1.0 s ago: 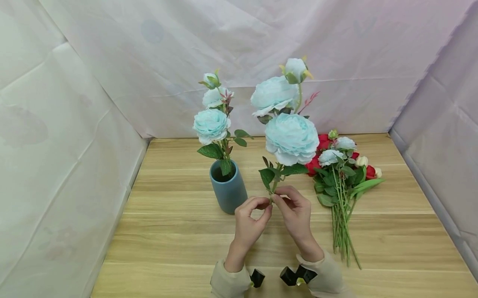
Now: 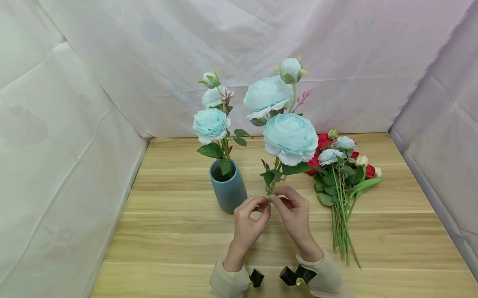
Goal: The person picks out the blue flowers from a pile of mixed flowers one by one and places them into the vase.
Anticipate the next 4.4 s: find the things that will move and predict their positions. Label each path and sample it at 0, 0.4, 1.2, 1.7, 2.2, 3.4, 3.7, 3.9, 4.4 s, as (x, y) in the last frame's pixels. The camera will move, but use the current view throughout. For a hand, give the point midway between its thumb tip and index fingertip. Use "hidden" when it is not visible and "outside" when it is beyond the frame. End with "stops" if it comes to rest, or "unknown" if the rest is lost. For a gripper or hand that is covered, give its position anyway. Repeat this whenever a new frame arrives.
light blue peony stem: (289, 137) (286, 135) (267, 126) (259, 115) (250, 101) (195, 51) (182, 39) (175, 32) (171, 30)
left hand: (270, 205) (267, 205) (257, 201) (252, 196) (245, 189) (225, 165) (221, 159) (220, 155) (215, 149)
right hand: (270, 197) (270, 195) (277, 195) (284, 195) (298, 193) (315, 192) (315, 193) (316, 192) (322, 191)

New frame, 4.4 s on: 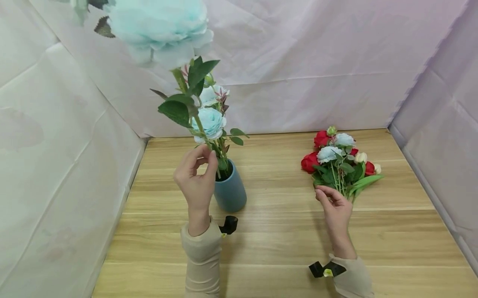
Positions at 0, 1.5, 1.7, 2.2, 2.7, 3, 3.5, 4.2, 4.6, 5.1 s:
light blue peony stem: (162, 29) (180, 64) (174, 65) (176, 69) (182, 73) (180, 75) (179, 81) (185, 78) (189, 78) (192, 81)
left hand: (210, 149) (212, 163) (211, 163) (212, 164) (213, 165) (212, 165) (213, 167) stops
right hand: (320, 190) (340, 190) (344, 191) (351, 193) (346, 194) (343, 195) (341, 195) (343, 194) (345, 195) (348, 193)

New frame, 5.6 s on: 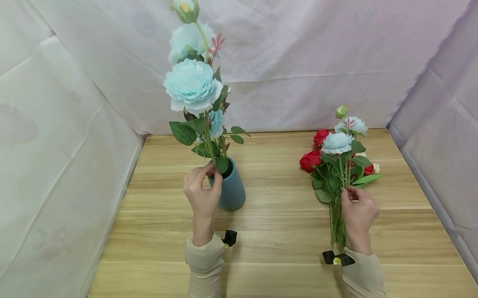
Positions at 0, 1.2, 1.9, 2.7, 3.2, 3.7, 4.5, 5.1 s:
light blue peony stem: (193, 86) (208, 115) (244, 134) stops
light blue peony stem: (337, 144) (337, 142) (337, 143) (345, 134) (345, 128) (347, 123) (322, 111) (301, 110)
left hand: (216, 169) (220, 176) (223, 176) (230, 184) (241, 187) (248, 188) (267, 189) (274, 186)
right hand: (349, 189) (347, 187) (347, 187) (348, 182) (339, 180) (328, 177) (308, 170) (293, 167)

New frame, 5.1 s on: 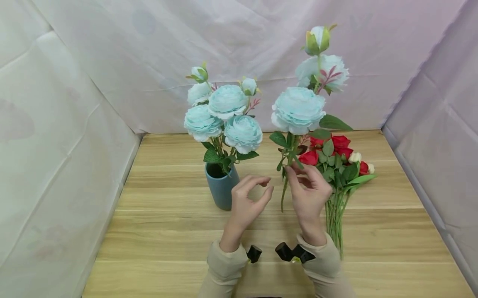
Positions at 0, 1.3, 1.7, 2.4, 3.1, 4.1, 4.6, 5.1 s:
light blue peony stem: (299, 111) (281, 110) (289, 108) (259, 98) (163, 28) (158, 25) (165, 41) (172, 57)
left hand: (272, 184) (276, 179) (273, 180) (250, 180) (204, 148) (198, 137) (200, 143) (201, 148)
right hand: (290, 166) (278, 165) (277, 166) (291, 177) (276, 178) (245, 175) (236, 173) (231, 173)

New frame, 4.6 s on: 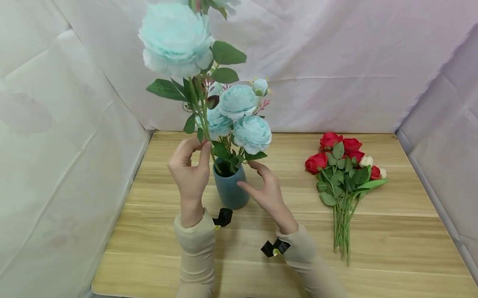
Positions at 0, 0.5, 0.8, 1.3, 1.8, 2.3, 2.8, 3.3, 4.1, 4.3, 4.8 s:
light blue peony stem: (177, 41) (184, 57) (184, 69) (181, 76) (191, 81) (196, 94) (194, 105) (194, 110) (192, 121) (192, 126) (189, 131)
left hand: (209, 143) (209, 147) (210, 152) (209, 154) (211, 154) (212, 159) (216, 165) (216, 169) (220, 172) (220, 171) (216, 170)

